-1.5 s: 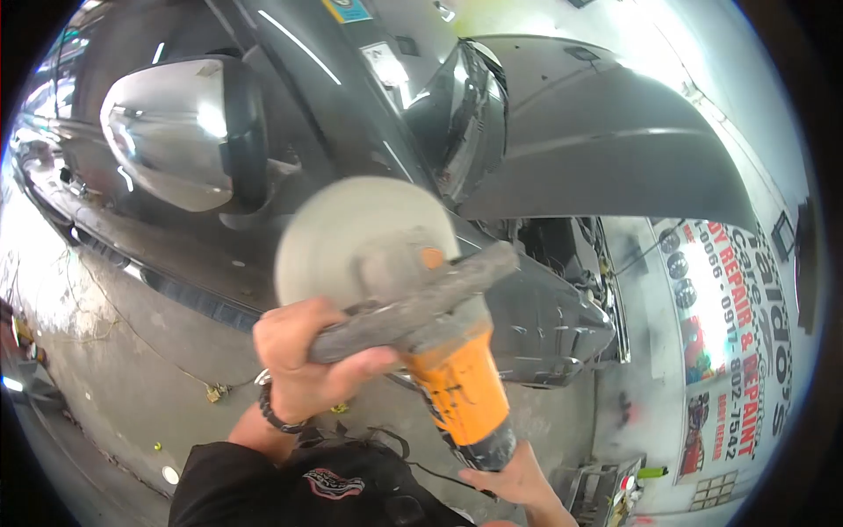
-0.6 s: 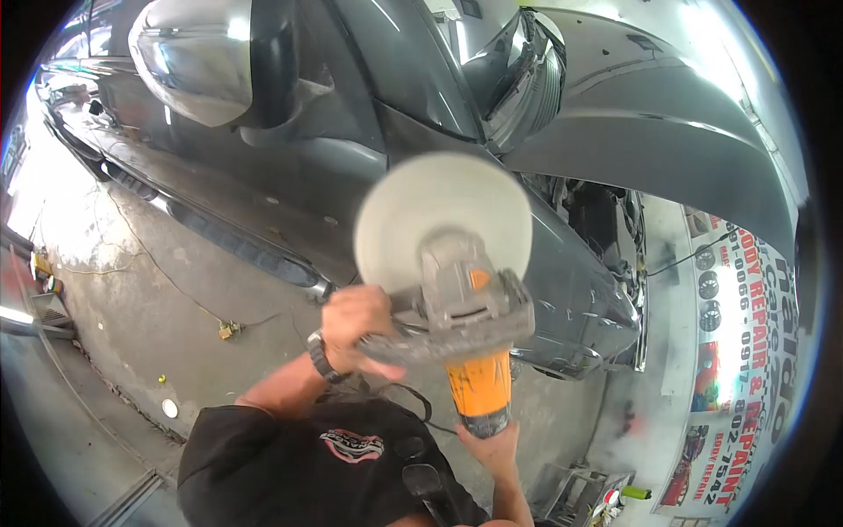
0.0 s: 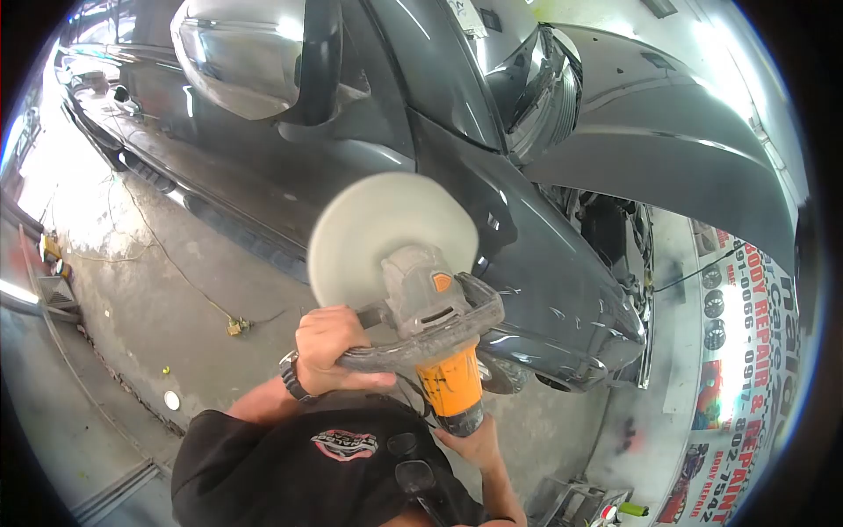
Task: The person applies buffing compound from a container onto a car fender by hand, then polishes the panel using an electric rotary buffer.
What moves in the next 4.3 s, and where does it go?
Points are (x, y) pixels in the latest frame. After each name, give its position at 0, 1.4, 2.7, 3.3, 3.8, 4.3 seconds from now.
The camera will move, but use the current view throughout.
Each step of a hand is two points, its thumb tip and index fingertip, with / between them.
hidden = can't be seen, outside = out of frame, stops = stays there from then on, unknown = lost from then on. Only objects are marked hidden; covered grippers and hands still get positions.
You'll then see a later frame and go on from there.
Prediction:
orange electric rotary buffer: (432, 327) (440, 332) (575, 367) (658, 390) (639, 366) (656, 388)
left hand: (399, 377)/(364, 348) (420, 386)/(387, 356) (593, 393)/(582, 364) (680, 375)/(665, 364) (665, 336)/(645, 320) (679, 372)/(668, 363)
right hand: (435, 432)/(447, 410) (447, 435)/(453, 414) (526, 454)/(531, 432) (627, 454)/(620, 458) (597, 447)/(596, 436) (616, 448)/(611, 447)

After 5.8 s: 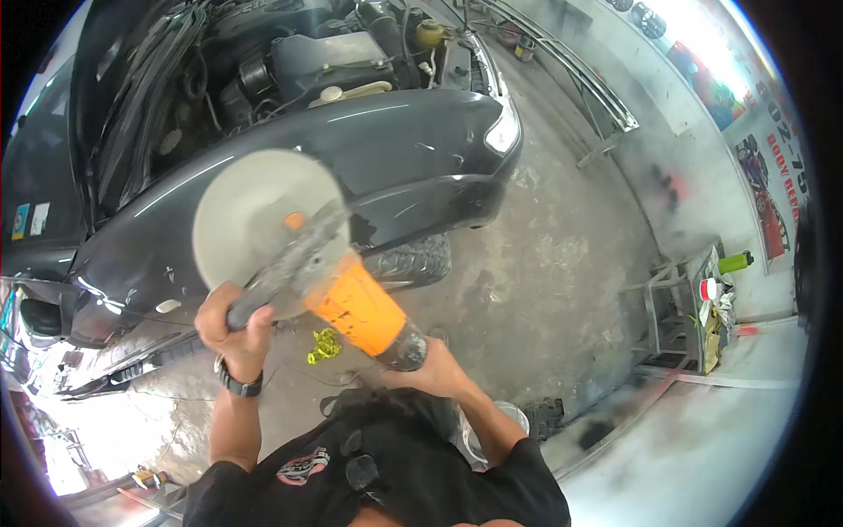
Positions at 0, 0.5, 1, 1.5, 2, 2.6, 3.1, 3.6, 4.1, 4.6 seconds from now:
orange electric rotary buffer: (327, 277) (558, 169) (459, 179) (533, 169) (500, 203) (529, 182) (548, 160) (423, 223) (213, 319) (448, 217)
left hand: (278, 303)/(239, 295) (584, 124)/(548, 123) (425, 153)/(395, 153) (552, 146)/(525, 139) (530, 191)/(503, 183) (569, 152)/(533, 148) (577, 123)/(541, 125) (397, 238)/(353, 234) (151, 370)/(157, 350) (454, 218)/(416, 199)
right hand: (385, 376)/(389, 348) (574, 264)/(570, 271) (510, 310)/(506, 296) (545, 281)/(542, 277) (518, 316)/(513, 306) (550, 291)/(547, 289) (573, 267)/(572, 272) (474, 332)/(478, 319) (300, 391)/(309, 362) (454, 334)/(458, 331)

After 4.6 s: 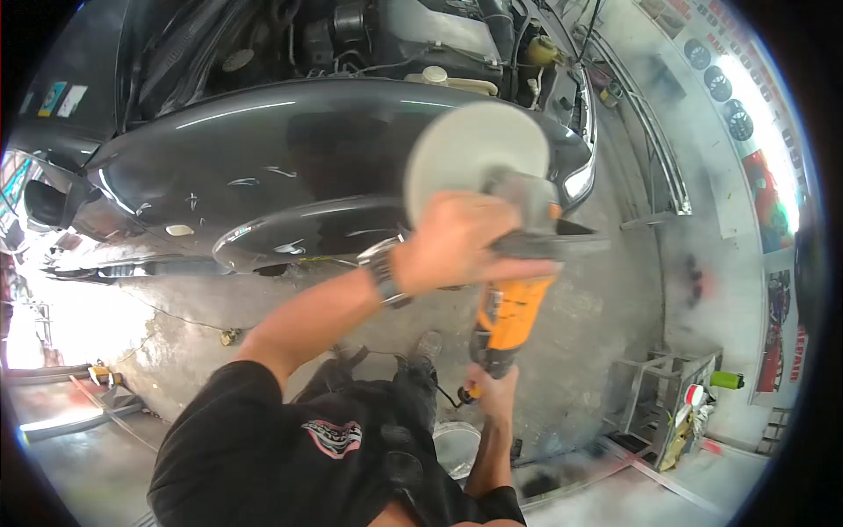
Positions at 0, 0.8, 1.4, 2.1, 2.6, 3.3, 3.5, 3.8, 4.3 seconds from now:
orange electric rotary buffer: (516, 257) (230, 231) (589, 239) (220, 277) (129, 264) (233, 262) (188, 268) (144, 279) (172, 276)
left hand: (533, 271)/(504, 235) (107, 260)/(132, 230) (639, 208)/(594, 185) (160, 315)/(171, 297) (83, 311)/(103, 287) (170, 299)/(153, 272) (132, 307)/(119, 282) (101, 322)/(95, 294) (125, 316)/(105, 297)
right hand: (471, 366)/(474, 364) (305, 376)/(331, 338) (556, 367)/(552, 370) (290, 383)/(315, 359) (184, 345)/(207, 312) (272, 363)/(296, 356) (226, 356)/(270, 341) (174, 350)/(200, 346) (208, 347)/(213, 335)

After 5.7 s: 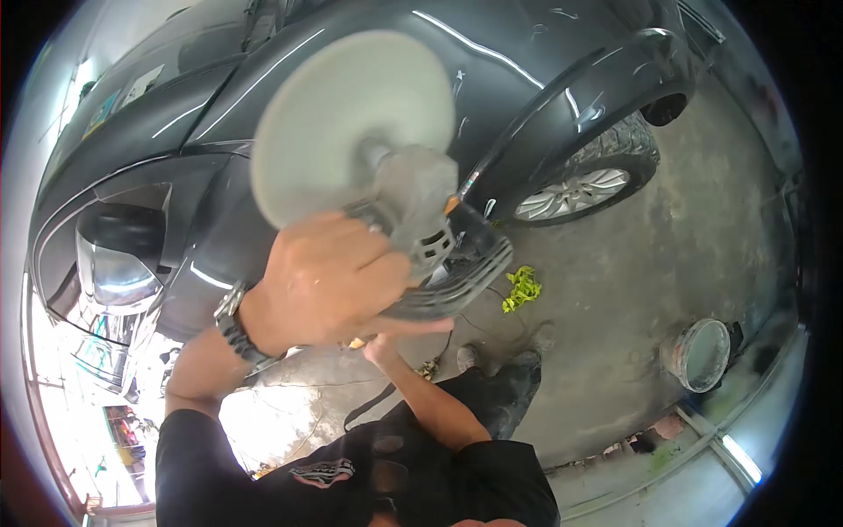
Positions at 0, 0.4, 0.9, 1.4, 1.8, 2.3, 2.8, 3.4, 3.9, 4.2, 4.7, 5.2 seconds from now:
orange electric rotary buffer: (402, 224) (328, 272) (404, 221) (468, 204) (458, 175) (490, 152) (342, 264) (396, 302) (425, 260) (422, 264) (439, 243) (399, 215)
left hand: (412, 309)/(369, 283) (340, 364)/(290, 351) (437, 313)/(394, 289) (524, 270)/(478, 242) (492, 239)/(452, 189) (523, 196)/(483, 126) (348, 351)/(295, 323) (442, 354)/(415, 347) (493, 331)/(470, 324) (492, 338)/(466, 333) (496, 322)/(461, 309) (421, 301)/(386, 273)
right hand: (370, 323)/(348, 318) (362, 363)/(342, 350) (406, 324)/(370, 314) (456, 319)/(410, 302) (446, 300)/(413, 295) (478, 273)/(436, 274) (378, 353)/(368, 351) (401, 366)/(379, 367) (415, 336)/(380, 342) (420, 355)/(374, 351) (436, 351)/(391, 338) (416, 331)/(383, 328)

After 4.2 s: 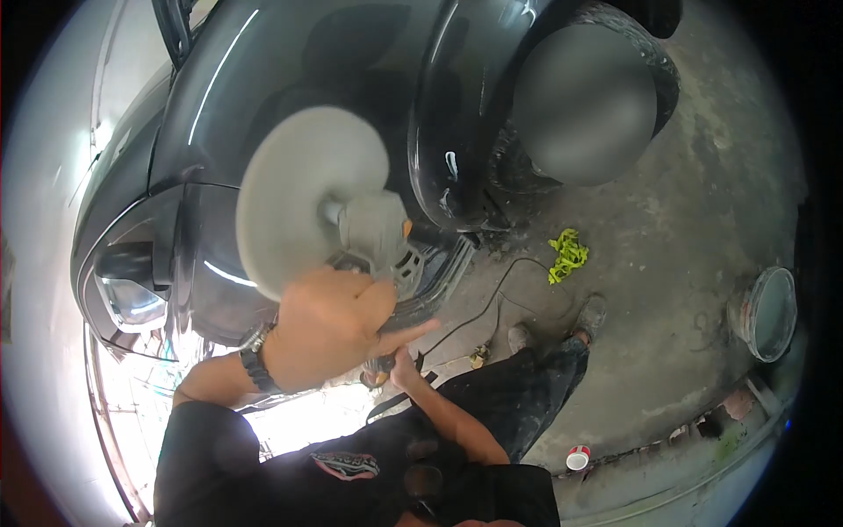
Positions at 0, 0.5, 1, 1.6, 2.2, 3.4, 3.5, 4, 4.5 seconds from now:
orange electric rotary buffer: (369, 244) (370, 217) (294, 198) outside (314, 45) (355, 14) outside hidden outside
left hand: (422, 326)/(367, 321) (396, 305)/(330, 292) (258, 286)/(208, 263) outside (241, 51)/(159, 55) outside unknown
right hand: (406, 346)/(365, 344) (412, 341)/(375, 329) (363, 320)/(353, 319) (440, 157)/(388, 183) (412, 206)/(398, 237) (429, 191)/(383, 224) (447, 150)/(390, 190) outside (525, 5)/(466, 84)

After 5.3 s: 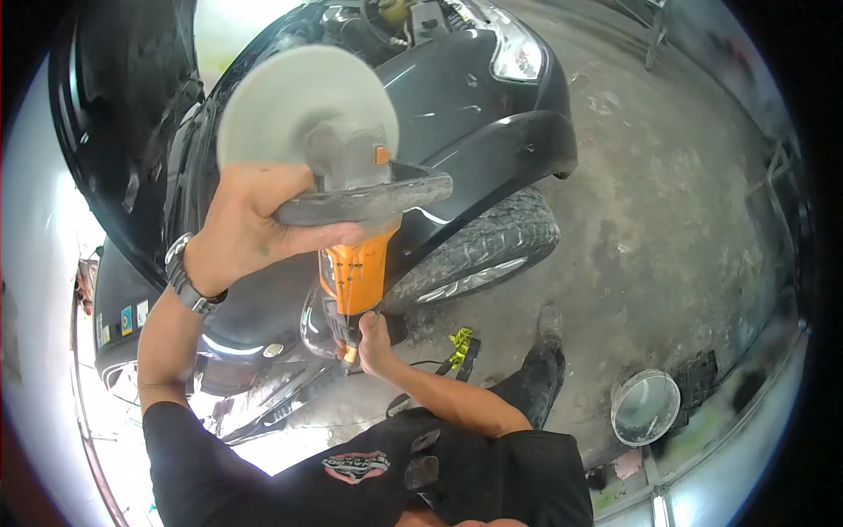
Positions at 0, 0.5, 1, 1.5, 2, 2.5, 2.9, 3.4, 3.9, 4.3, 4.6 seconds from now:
orange electric rotary buffer: (349, 200) (454, 134) (284, 259) (367, 195) (524, 82) (482, 252) (551, 140) (591, 107) (559, 100) (553, 75) (500, 156)
left hand: (345, 239)/(298, 208) (502, 113)/(463, 74) (256, 314)/(222, 292) (363, 215)/(317, 191) (525, 47)/(489, 40) (462, 308)/(404, 309) (553, 123)/(516, 146) (614, 73)/(592, 83) (580, 88)/(551, 99) (559, 57)/(521, 70) (512, 179)/(463, 210)
right hand: (371, 316)/(338, 319) (447, 250)/(386, 263) (336, 354)/(332, 363) (404, 306)/(375, 323) (600, 200)/(567, 240) (593, 348)/(589, 352) (660, 202)/(651, 252) (677, 161)/(675, 208) (663, 148)/(661, 190) (648, 136)/(648, 171) (630, 201)/(630, 217)

